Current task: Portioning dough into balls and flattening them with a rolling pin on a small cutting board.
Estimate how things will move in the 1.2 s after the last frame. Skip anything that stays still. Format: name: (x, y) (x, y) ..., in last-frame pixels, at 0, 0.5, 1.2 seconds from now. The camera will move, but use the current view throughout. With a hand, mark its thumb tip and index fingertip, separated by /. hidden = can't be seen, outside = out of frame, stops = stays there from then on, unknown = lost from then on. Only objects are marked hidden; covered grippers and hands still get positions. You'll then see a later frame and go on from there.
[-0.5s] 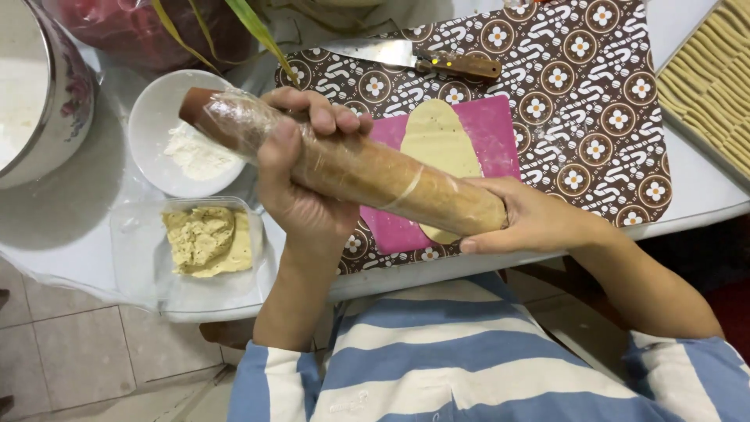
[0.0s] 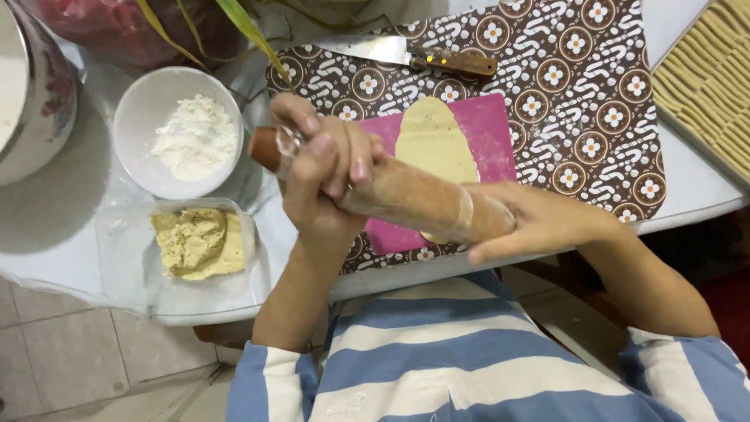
plastic-wrapped wooden rolling pin: (384, 189) (555, 28) (536, 35)
left hand: (330, 143)/(317, 138) (336, 127)/(247, 70) (369, 164)/(357, 125)
right hand: (473, 266)/(430, 223) (590, 108)/(595, 63) (578, 66)/(588, 36)

